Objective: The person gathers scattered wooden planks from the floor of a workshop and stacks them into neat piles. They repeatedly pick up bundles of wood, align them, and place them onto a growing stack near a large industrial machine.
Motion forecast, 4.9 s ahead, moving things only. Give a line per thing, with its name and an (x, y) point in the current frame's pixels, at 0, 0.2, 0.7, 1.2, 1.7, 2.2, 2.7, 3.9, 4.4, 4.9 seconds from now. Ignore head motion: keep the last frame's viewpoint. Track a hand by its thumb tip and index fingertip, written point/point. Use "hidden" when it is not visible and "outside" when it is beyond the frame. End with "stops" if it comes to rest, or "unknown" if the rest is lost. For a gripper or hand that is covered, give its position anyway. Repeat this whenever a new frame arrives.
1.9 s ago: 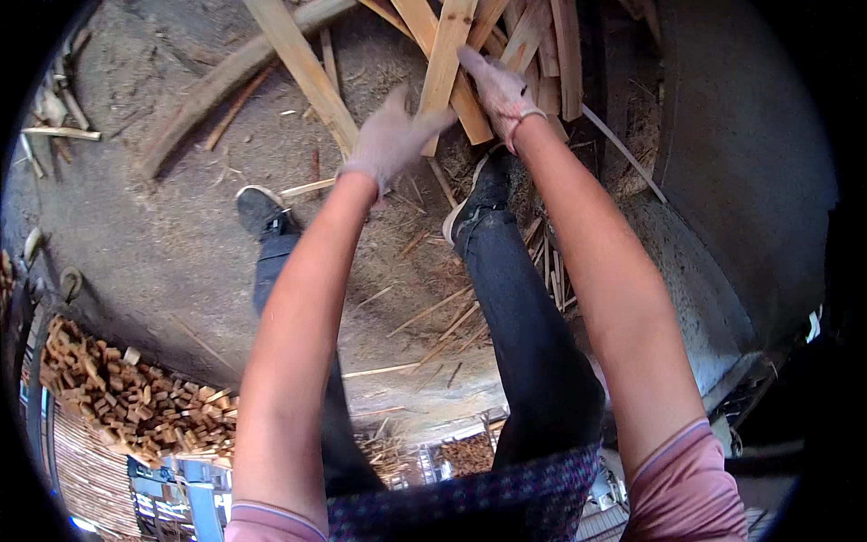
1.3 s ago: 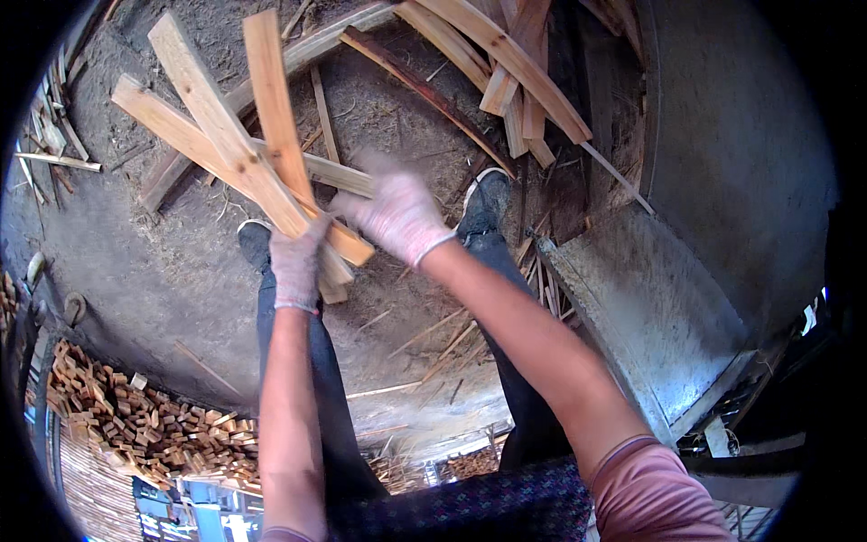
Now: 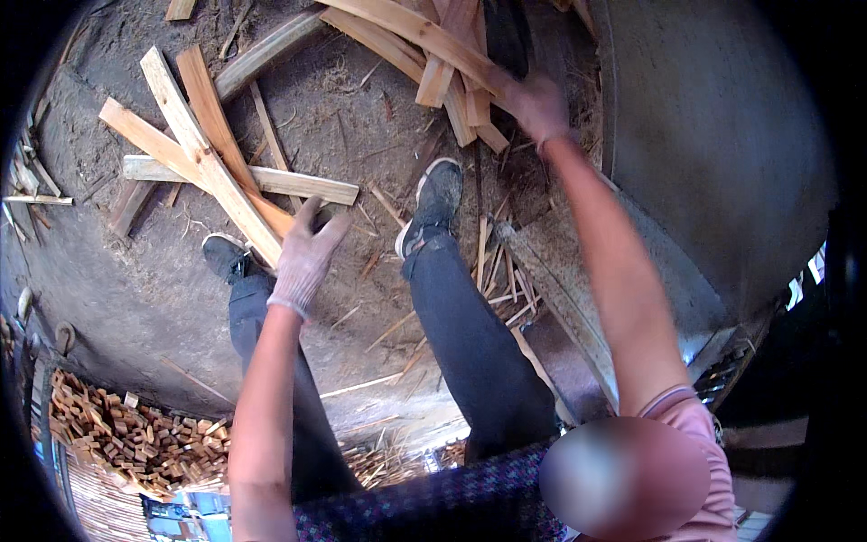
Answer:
bundle of wooden planks: (454, 61) (456, 57) (327, 119) (180, 197) (185, 177) (185, 177) (185, 177) (198, 154) (211, 153) (196, 154)
pale wooden slat: hidden hidden (601, 172) (601, 172) (423, 85) (348, 84) (307, 214) (158, 140) (158, 140) hidden
long pale plank: (379, 43) (379, 43) (379, 43) (379, 43) (337, 78) (333, 125) (312, 231) (141, 151) (141, 151) hidden
tan wooden plank: hidden hidden hidden hidden (284, 129) (246, 109) (227, 104) hidden hidden hidden
greyish wooden plank: hidden hidden (498, 126) (498, 126) (498, 126) (513, 194) (256, 123) (256, 123) (256, 123) hidden
left hand: (343, 218)/(312, 201) (414, 109)/(378, 106) (303, 166)/(312, 160) (205, 239)/(188, 231) (238, 197)/(186, 186) (321, 174)/(304, 170) (336, 218)/(330, 210) (225, 188)/(177, 203) (228, 185)/(174, 203) (238, 154)/(242, 155)
right hand: (494, 76)/(511, 73) (473, 21)/(468, 21) (326, 144)/(356, 112) (220, 211)/(244, 192) (380, 87)/(423, 82) (383, 163)/(407, 131) (421, 315)/(436, 265) outside (437, 2)/outside (295, 186)/(298, 135)

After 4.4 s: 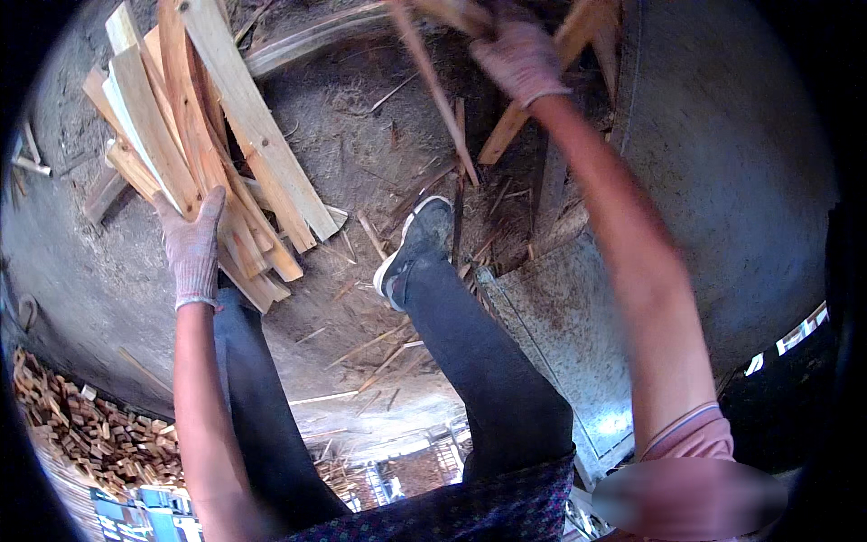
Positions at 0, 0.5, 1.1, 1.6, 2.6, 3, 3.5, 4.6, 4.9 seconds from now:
bundle of wooden planks: (203, 149) (190, 153) (190, 169) (221, 188) (217, 287) (263, 343) (273, 337) (112, 534) hidden
golden wooden plank: (542, 81) (542, 81) (253, 105) (241, 162) hidden hidden hidden hidden hidden
left hand: (217, 190)/(156, 197) (238, 167)/(241, 165) (148, 219)/(147, 209) (165, 206)/(193, 187) (175, 340)/(174, 291) (217, 357)/(231, 323) (243, 368)/(232, 316) unknown
right hand: (478, 38)/(502, 27) (293, 212)/(306, 155) (299, 188)/(323, 138) (240, 169)/(259, 155) (231, 288)/(242, 279) (297, 345)/(277, 341) (298, 334)/(284, 327) unknown

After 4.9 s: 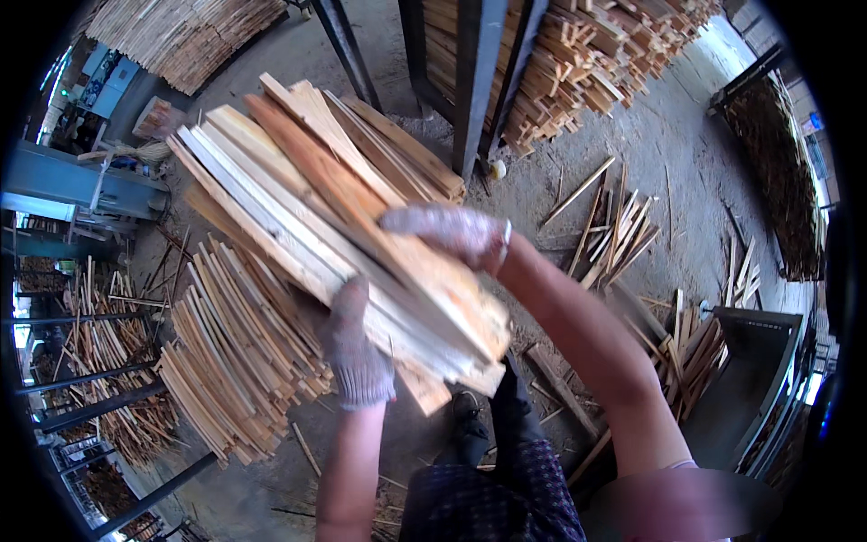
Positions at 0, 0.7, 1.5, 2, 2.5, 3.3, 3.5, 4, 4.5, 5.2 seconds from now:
bundle of wooden planks: (345, 230) (370, 142) (378, 147) (378, 147) (378, 147) (378, 147) (378, 147) (378, 147) hidden hidden
thin pale stick: hidden hidden hidden hidden hidden hidden hidden (714, 424) (693, 411) (679, 360)
left hand: (356, 283)/(347, 265) (406, 162)/(351, 160) (363, 162)/(351, 162) (379, 231)/(374, 202) (376, 376)/(370, 341) (490, 307)/(491, 297) (566, 288)/(559, 274) (589, 296)/(569, 285) (648, 328)/(643, 314) (666, 367)/(657, 370)
right hand: (387, 215)/(371, 230) (454, 197)/(464, 161) (456, 317)/(486, 297) (449, 435)/(473, 430) (453, 482)/(460, 481) (507, 501)/(504, 493) (547, 494)/(546, 486) (670, 434)/(657, 436) (671, 428)/(670, 437) (679, 408)/(673, 413)

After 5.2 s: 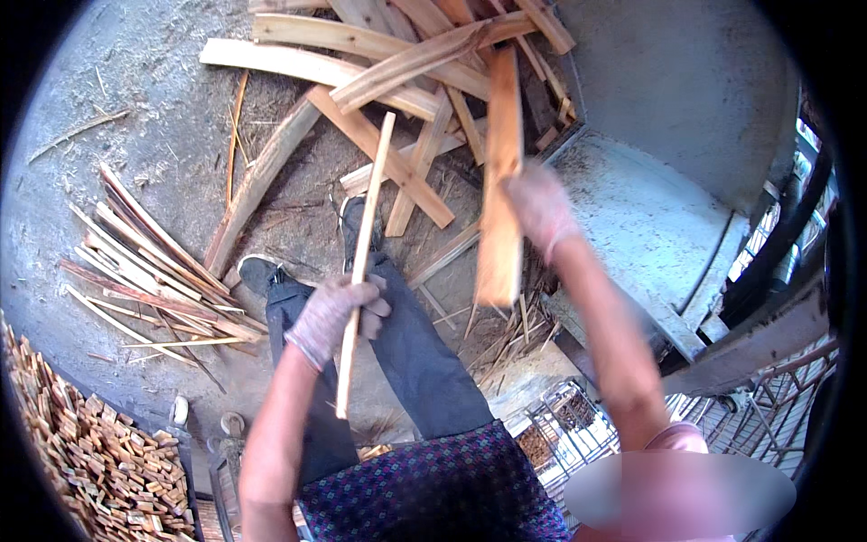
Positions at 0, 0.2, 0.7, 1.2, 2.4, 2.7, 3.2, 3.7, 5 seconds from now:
thin pale stick: (363, 257) (370, 261) (157, 273) hidden hidden hidden hidden hidden hidden
orange knotty plank: (503, 176) (424, 254) (223, 172) (223, 172) (223, 172) (223, 172) (223, 172) (223, 172) hidden
rough-edged plank: (427, 57) (427, 57) (427, 57) (408, 60) (310, 118) (317, 134) (317, 134) (317, 134) hidden
wide yellowish plank: (359, 41) (359, 41) (359, 41) (359, 41) (337, 101) (345, 127) (345, 127) (345, 127) hidden
thin bark-edged stick: hidden hidden hidden hidden (408, 88) (267, 180) (150, 314) (187, 292) hidden
short pale plank: (419, 163) (419, 163) (419, 163) (419, 163) (419, 163) (419, 163) (441, 138) (417, 86) (262, 161)
left hand: (375, 289)/(378, 287) (381, 315)/(383, 296) (193, 294)/(165, 300) (348, 169)/(316, 160) (284, 111)/(248, 118) (268, 147)/(274, 136) (96, 282)/(104, 280) (159, 246)/(125, 247) (228, 172)/(223, 177)
right hand: (507, 185)/(509, 182) (434, 290)/(430, 267) (287, 202)/(303, 155) (425, 67)/(429, 38) (388, 77)/(408, 66) (321, 178)/(324, 155) (414, 155)/(435, 155) (445, 134)/(464, 114) (288, 196)/(307, 153)

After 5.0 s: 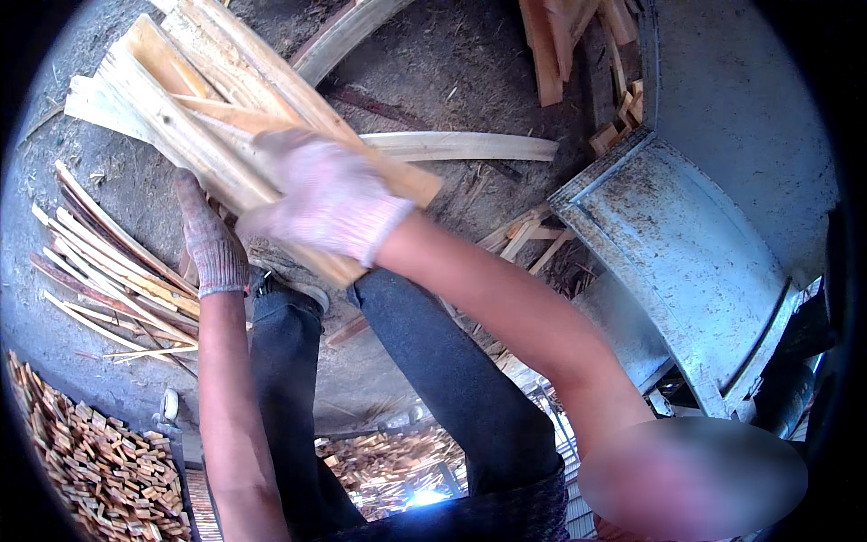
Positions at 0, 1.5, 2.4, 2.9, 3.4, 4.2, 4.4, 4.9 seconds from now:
whitish wooden plank: (454, 145) (209, 196) (173, 177) (173, 177) (173, 177) hidden hidden hidden
handful of wooden planks: hidden outside outside outside (424, 23) (217, 169) (237, 154) (220, 119)
left hand: (190, 169)/(193, 168) (242, 330)/(232, 299) outside outside (424, 45)/(416, 50) (189, 191)/(196, 183) (208, 215)/(178, 224) outside
right hand: (267, 209)/(298, 140) (184, 259)/(225, 146) outside outside (448, 34)/(472, 28) (214, 168)/(247, 128) (305, 121)/(319, 67) outside

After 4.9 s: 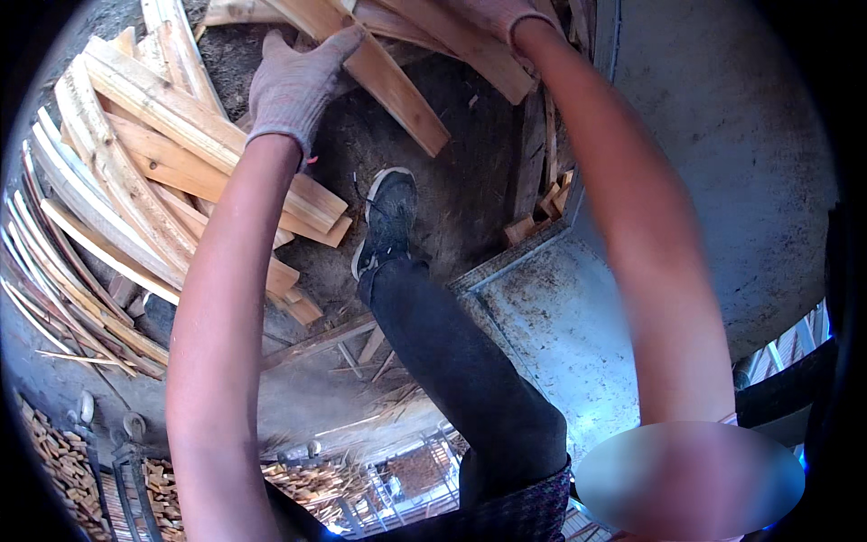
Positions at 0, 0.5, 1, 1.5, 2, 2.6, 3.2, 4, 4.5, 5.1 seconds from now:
handful of wide planks: (406, 47) (330, 145) (177, 190) (180, 177) stops
reddish wooden plank: hidden (468, 17) (468, 17) (439, 45) (170, 214) (90, 217) (134, 228) (134, 228) hidden hidden
narrow wooden strip: hidden (499, 49) (499, 49) (465, 76) (298, 143) hidden (61, 364) hidden hidden hidden
dark bark strip: hidden hidden hidden hidden hidden hidden hidden hidden (165, 277) (226, 244)
left hand: (358, 34)/(293, 41) (289, 111)/(272, 100) (171, 237)/(147, 224) (290, 216)/(233, 170) (229, 219)/(240, 209) (142, 280)/(163, 268) (76, 332)/(81, 315) (90, 271)/(90, 259) (147, 232)/(166, 203) (249, 257)/(261, 203)
right hand: outside (310, 98)/(336, 112) (231, 181)/(283, 108) (411, 85)/(435, 99) (353, 292)/(358, 293) (91, 390)/(102, 347) (143, 370)/(138, 311) (466, 63)/(484, 60) (474, 99)/(478, 98) (157, 109)/(218, 88)

